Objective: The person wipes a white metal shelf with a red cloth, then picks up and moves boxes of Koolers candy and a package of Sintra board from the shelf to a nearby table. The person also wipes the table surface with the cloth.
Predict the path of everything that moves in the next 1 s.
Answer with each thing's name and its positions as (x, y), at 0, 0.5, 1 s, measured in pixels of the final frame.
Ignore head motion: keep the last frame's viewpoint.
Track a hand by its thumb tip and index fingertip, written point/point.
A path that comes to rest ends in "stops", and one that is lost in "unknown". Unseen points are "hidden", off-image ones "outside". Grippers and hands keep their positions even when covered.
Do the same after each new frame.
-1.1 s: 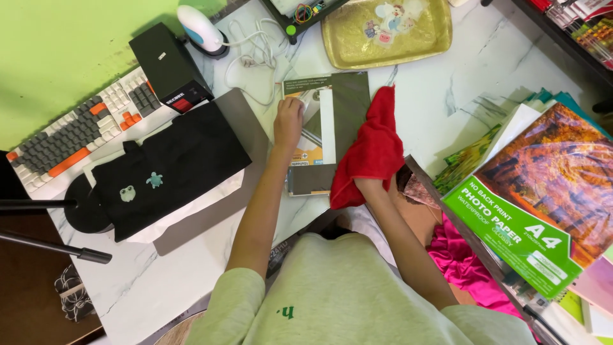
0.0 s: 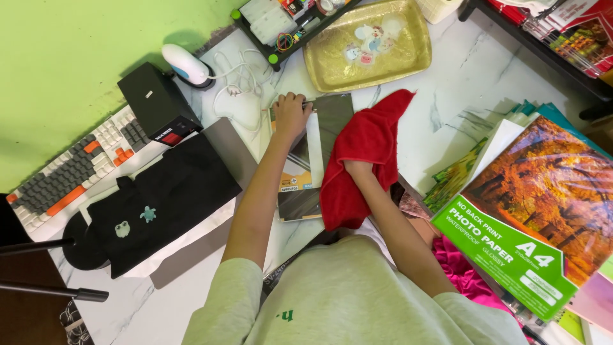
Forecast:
red cloth: (364, 153) (355, 158) (359, 172)
Sintra board package: (304, 159) (294, 167) (291, 177)
left hand: (310, 105)/(304, 100) (308, 94)/(297, 109) (306, 89)/(298, 109)
right hand: (342, 142)/(358, 122) (337, 147)/(350, 129) (354, 150)/(358, 133)

